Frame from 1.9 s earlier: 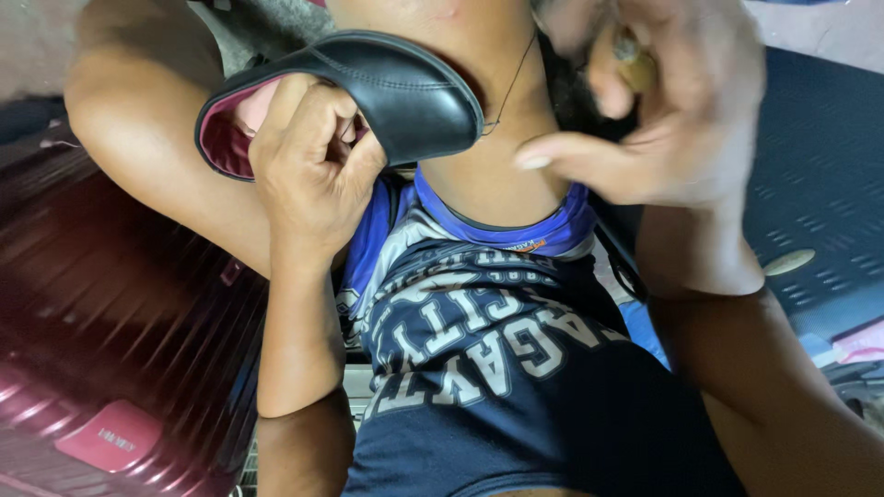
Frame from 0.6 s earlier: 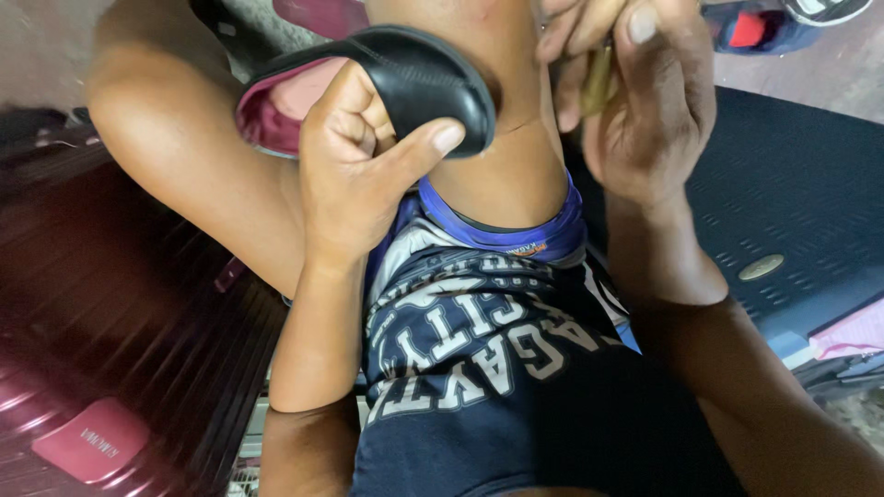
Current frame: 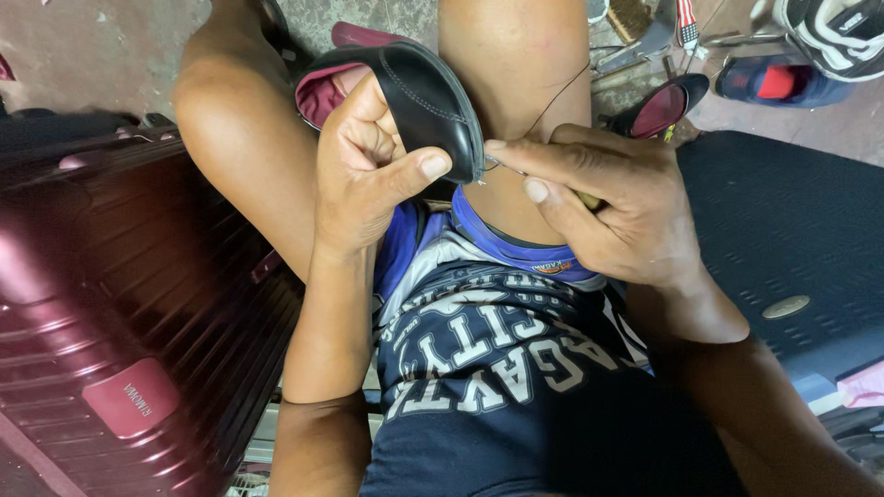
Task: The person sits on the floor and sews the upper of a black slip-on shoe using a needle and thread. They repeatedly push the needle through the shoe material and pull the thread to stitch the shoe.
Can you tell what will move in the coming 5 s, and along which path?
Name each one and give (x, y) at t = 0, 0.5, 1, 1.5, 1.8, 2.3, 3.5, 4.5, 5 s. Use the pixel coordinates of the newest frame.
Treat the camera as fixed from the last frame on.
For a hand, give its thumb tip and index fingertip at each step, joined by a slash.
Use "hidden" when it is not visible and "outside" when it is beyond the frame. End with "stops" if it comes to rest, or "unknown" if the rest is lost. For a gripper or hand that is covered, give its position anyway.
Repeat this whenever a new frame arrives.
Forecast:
brass-handled stitching awl: (580, 196) (587, 201) (574, 222) (581, 213) (576, 168) (564, 165) (540, 145) (590, 136) (632, 130)
black sewing thread: (552, 102) (552, 102) (552, 102) (552, 102) (552, 102) (552, 102) (552, 102) (398, 127) hidden
left hand: (444, 157)/(436, 100) (449, 156)/(434, 100) (421, 173)/(419, 71) (436, 161)/(421, 93) (476, 165)/(448, 105) (508, 159)/(485, 131) (505, 142)/(496, 123) (448, 162)/(429, 148) (396, 147)/(401, 151)
right hand: (529, 177)/(502, 143) (537, 178)/(500, 140) (526, 193)/(476, 159) (532, 185)/(488, 146) (568, 162)/(533, 133) (564, 156)/(539, 143) (545, 146)/(547, 135) (573, 140)/(572, 130) (591, 130)/(573, 120)

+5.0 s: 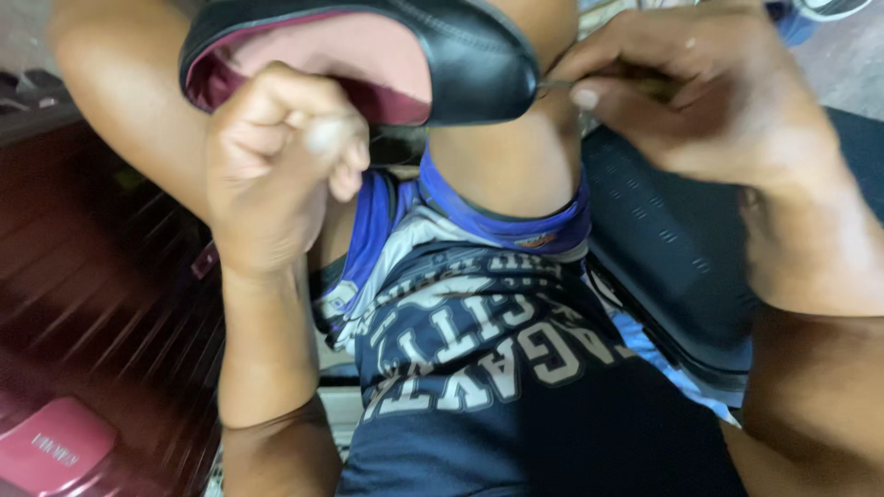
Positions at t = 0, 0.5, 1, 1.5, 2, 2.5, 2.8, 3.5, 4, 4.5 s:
black slip-on shoe with pink lining: (366, 52) (372, 37) (365, 35) (361, 38) (351, 38) (366, 36) (360, 41) (376, 45) (368, 63) (366, 52)
brass-handled stitching awl: (628, 83) (591, 97) (530, 97) (573, 102) (514, 99) (516, 95) (512, 99) hidden hidden (598, 115)
black sewing thread: hidden hidden hidden hidden hidden hidden hidden (532, 76) (552, 73) (529, 130)
left hand: (348, 118)/(355, 123) (413, 89)/(400, 120) (421, 90)/(399, 128) (419, 94)/(401, 131) (412, 104)/(393, 132) (408, 101)/(390, 126) (407, 111)/(383, 136) (364, 67)/(365, 41) (565, 133)/(561, 109) (498, 108)/(486, 30)
right hand: (580, 85)/(559, 73) (558, 102)/(560, 87) (535, 102)/(543, 93) (532, 106)/(544, 102) (520, 100)/(542, 102) (523, 108)/(539, 99) (549, 115)/(572, 110) (564, 94)/(651, 90) (587, 149)/(671, 123) (538, 156)/(549, 136)

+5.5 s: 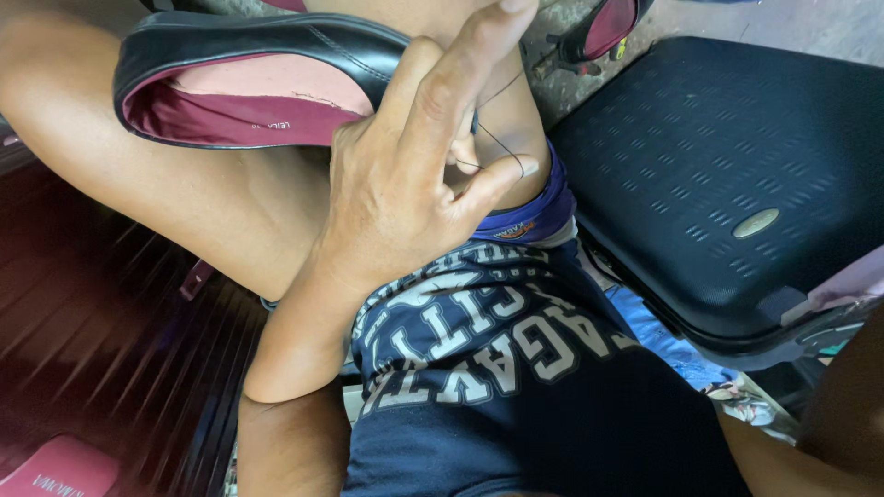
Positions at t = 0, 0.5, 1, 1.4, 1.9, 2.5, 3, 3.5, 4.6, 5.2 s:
black slip-on shoe with pink lining: (283, 80) (276, 76) (272, 75) (284, 58) (287, 59) (296, 44) (286, 57) (287, 45) (286, 58) (288, 58)
brass-handled stitching awl: hidden hidden (503, 93) (514, 63) (514, 60) (518, 56) (492, 70) (510, 61) (522, 107) (491, 69)
black sewing thread: (497, 141) (499, 134) (509, 72) (518, 12) (507, 15) (505, 18) (466, 54) (496, 41) (469, 60) (484, 84)
left hand: (508, 173)/(486, 35) (506, 160)/(465, 18) (386, 155)/(339, 119) (316, 117)/(297, 154) (49, 133)/(39, 162) (292, 63)/(282, 67) (270, 101)/(264, 81) (342, 122)/(331, 111) (322, 113)/(306, 122) (254, 107)/(286, 136)
right hand: (572, 95)/(564, 82) (554, 109)/(524, 61) (442, 144)/(436, 34) (429, 90)/(449, 5) (429, 80)/outside (433, 83)/outside (411, 105)/(408, 12) (429, 95)/(422, 1) (486, 172)/outside (436, 140)/(491, 92)

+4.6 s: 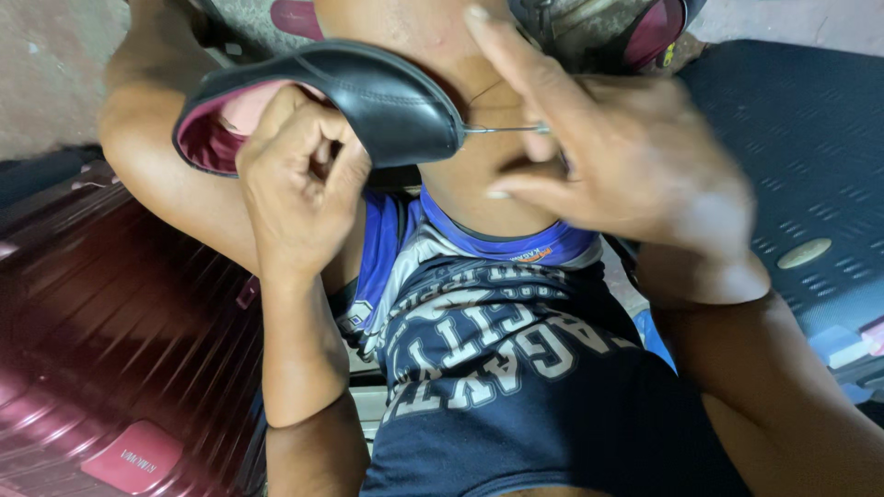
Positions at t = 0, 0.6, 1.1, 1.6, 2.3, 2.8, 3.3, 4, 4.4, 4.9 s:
black slip-on shoe with pink lining: (331, 97) (333, 97) (338, 93) (322, 100) (318, 108) (302, 92) (303, 94) (297, 94) (290, 88) (296, 98)
brass-handled stitching awl: (536, 130) (507, 98) (528, 150) (521, 147) (577, 172) (525, 186) (528, 166) (485, 154) (444, 129) (549, 70)
black sewing thread: (486, 91) (499, 112) (501, 89) (503, 59) (483, 87) (483, 87) (483, 87) (483, 87) (383, 109) (232, 143)
left hand: (361, 141)/(347, 149) (304, 139)/(329, 162) (388, 122)/(374, 133) (399, 133)/(374, 143) (377, 170)/(360, 116) (387, 164)/(351, 104) (431, 156)/(394, 122) (447, 155)/(412, 123) (439, 142)/(405, 121) (189, 208)/(174, 202)
right hand: (506, 189)/(499, 40) (459, 162)/(507, 118) (479, 155)/(507, 153) (466, 136)/(498, 139) (506, 140)/(495, 115) (471, 168)/(435, 141) (496, 150)/(460, 118) (469, 145)/(457, 134) (450, 122)/(475, 121) (508, 93)/(493, 76)

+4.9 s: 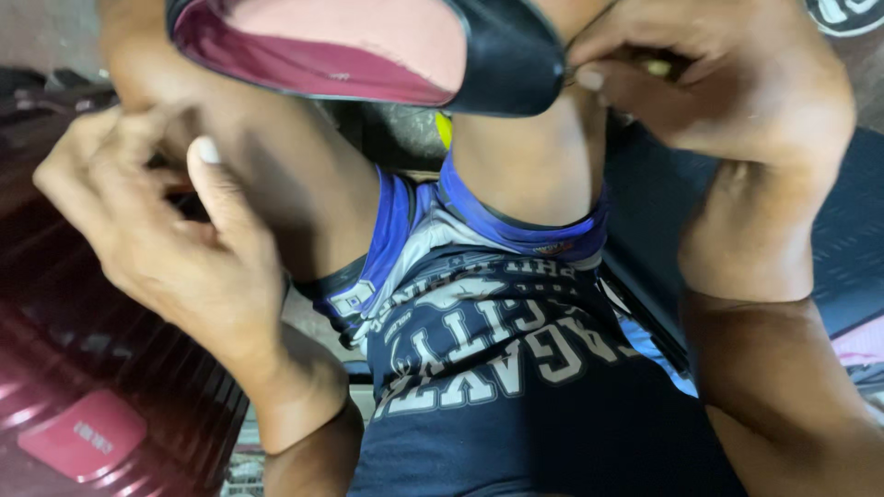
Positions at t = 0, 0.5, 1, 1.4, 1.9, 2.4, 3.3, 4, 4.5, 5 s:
black slip-on shoe with pink lining: (373, 44) (379, 45) (362, 36) (381, 33) (367, 27) (381, 33) (395, 40) (400, 25) (374, 44) (376, 44)
brass-handled stitching awl: (646, 64) (664, 53) (635, 79) (599, 95) (528, 90) (550, 88) hidden (628, 109) (670, 124) hidden
black sewing thread: (373, 55) (387, 62) (562, 93) hidden hidden hidden (613, 80) (580, 120) (572, 141) (575, 145)
left hand: (248, 136)/(232, 126) (410, 136)/(400, 135) (422, 78)/(427, 95) (443, 89)/(420, 129) (429, 88)/(416, 125) (436, 95)/(419, 115) (591, 147)/(574, 105) (495, 119)/(480, 78) (579, 163)/(581, 53) (582, 176)/(563, 27)
right hand: (596, 81)/(586, 60) (612, 80)/(593, 66) (583, 88)/(579, 79) (564, 95)/(587, 100) (540, 96)/(561, 92) (558, 100)/(630, 77) (583, 139)/(685, 138) (551, 137)/(569, 128) (589, 139)/(604, 133) (611, 137)/(609, 104)

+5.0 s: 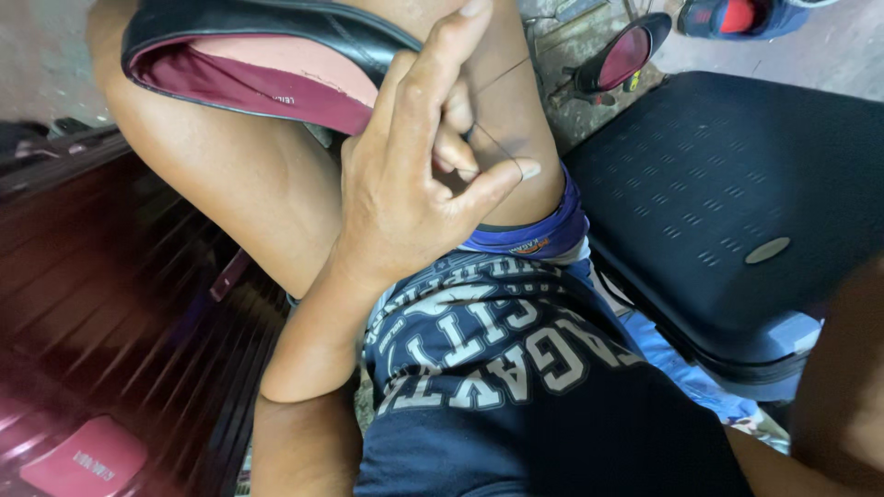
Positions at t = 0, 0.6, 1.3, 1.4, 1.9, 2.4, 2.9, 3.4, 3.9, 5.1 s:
black slip-on shoe with pink lining: (283, 62) (266, 67) (294, 73) (313, 85) (318, 66) (326, 88) (331, 80) (319, 86) (323, 89) (317, 75)
brass-handled stitching awl: hidden hidden (527, 86) (538, 92) (545, 80) (542, 85) (549, 80) (524, 116) (524, 105) (518, 79)
black sewing thread: (495, 138) (483, 132) (523, 68) (529, 58) (290, 113) (318, 117) (535, 33) (490, 78) (495, 98) hidden
left hand: (525, 168)/(458, 23) (506, 142)/(410, 13) (396, 150)/(356, 113) (383, 143)/(362, 123) (200, 126)/(197, 205) (301, 158)/(282, 156) (392, 157)/(367, 127) (347, 103)/(336, 123) (351, 96)/(329, 151) (417, 104)/(405, 100)
right hand: (544, 125)/(538, 93) (536, 108)/(512, 63) (455, 114)/(467, 50) (461, 105)/(471, 36) (463, 97)/(478, 48) (470, 110)/(481, 46) (477, 110)/(487, 45) (471, 159)/(488, 32) (448, 178)/(478, 36) (442, 136)/(462, 47)

